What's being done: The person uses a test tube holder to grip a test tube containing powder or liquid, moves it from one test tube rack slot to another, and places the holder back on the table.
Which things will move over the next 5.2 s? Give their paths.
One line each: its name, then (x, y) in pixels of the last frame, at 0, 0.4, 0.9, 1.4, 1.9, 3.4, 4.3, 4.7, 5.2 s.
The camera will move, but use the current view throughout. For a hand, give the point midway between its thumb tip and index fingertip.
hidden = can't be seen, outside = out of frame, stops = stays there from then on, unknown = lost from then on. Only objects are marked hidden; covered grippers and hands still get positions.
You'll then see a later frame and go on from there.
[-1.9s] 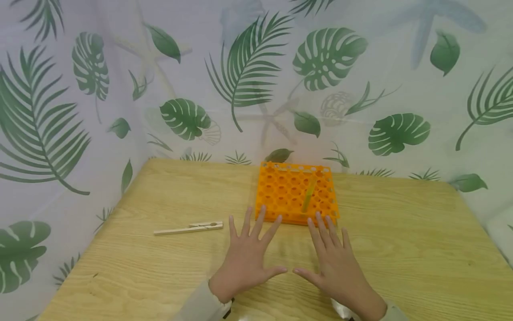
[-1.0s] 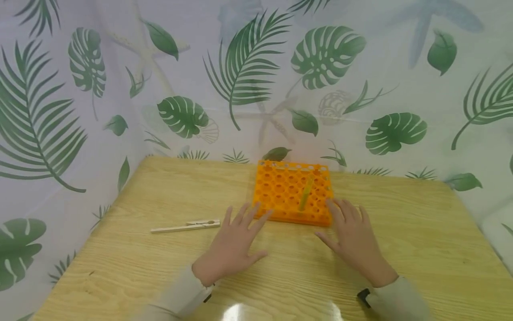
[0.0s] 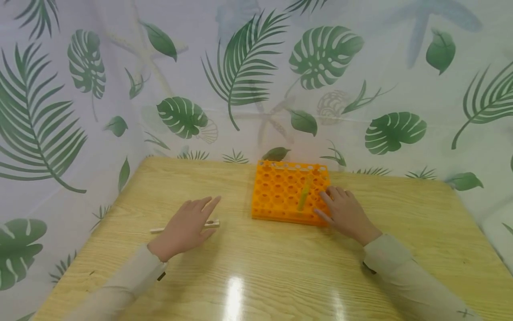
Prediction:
wooden test tube holder: (188, 227) (188, 227) (188, 227) (191, 225) (192, 225) (191, 226) (195, 214) stops
left hand: (229, 209) (224, 208) (221, 209) (213, 215) (209, 218) (204, 220) (207, 213) (208, 211) (214, 209)

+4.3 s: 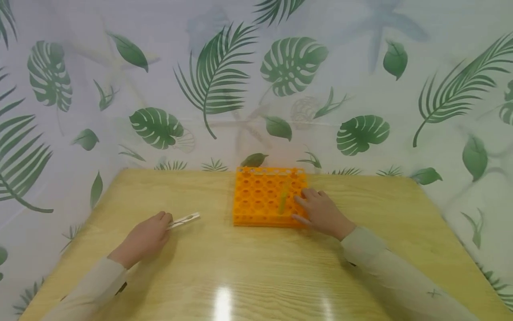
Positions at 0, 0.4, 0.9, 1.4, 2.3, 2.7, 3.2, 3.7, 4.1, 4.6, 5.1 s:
wooden test tube holder: (173, 225) (175, 222) (176, 222) (185, 221) (194, 220) (198, 216) (203, 209) (207, 203) (209, 200) (214, 194) (215, 190)
left hand: (186, 223) (187, 220) (193, 218) (201, 219) (208, 219) (211, 217) (215, 211) (218, 206) (220, 204) (224, 199) (225, 194)

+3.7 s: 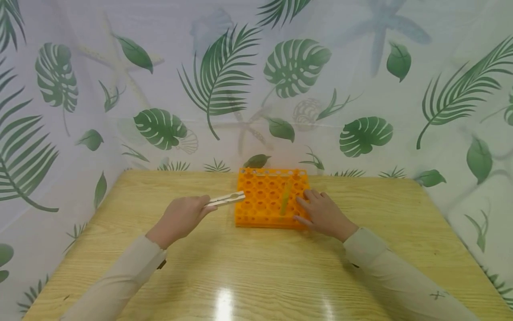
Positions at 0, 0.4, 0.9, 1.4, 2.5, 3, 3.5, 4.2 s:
wooden test tube holder: (210, 203) (212, 201) (216, 195) (218, 190) (231, 182) (238, 180) (248, 180) (259, 181)
left hand: (221, 207) (223, 204) (227, 200) (228, 195) (240, 187) (246, 185) (255, 184) (264, 187)

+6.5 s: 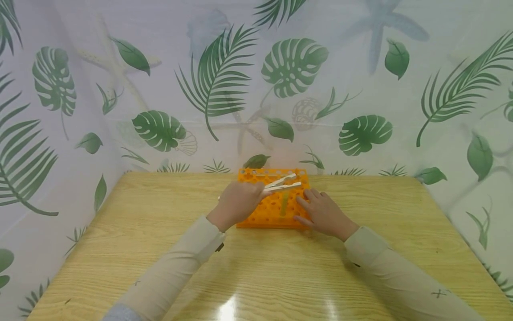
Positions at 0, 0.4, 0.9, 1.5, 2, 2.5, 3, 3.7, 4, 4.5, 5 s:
wooden test tube holder: (264, 189) (264, 191) (263, 193) (264, 196) (264, 199) (264, 201) (264, 202) (264, 203) stops
left hand: (270, 194) (270, 195) (269, 196) (270, 200) (270, 202) (270, 204) (270, 205) (269, 207) stops

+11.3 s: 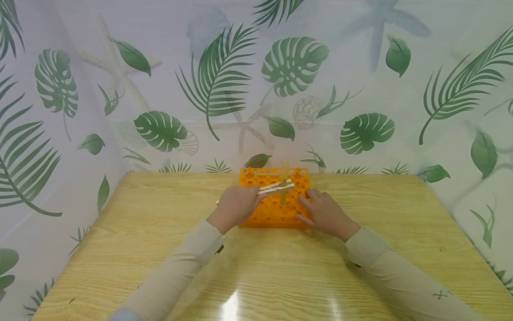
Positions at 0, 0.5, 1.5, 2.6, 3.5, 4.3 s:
wooden test tube holder: (259, 192) (256, 186) (250, 171) (249, 175) (248, 173) (249, 170)
glass test tube with yellow contents: (284, 184) (280, 178) (274, 164) (270, 165) (269, 162) (269, 159)
left hand: (267, 196) (265, 191) (258, 178) stops

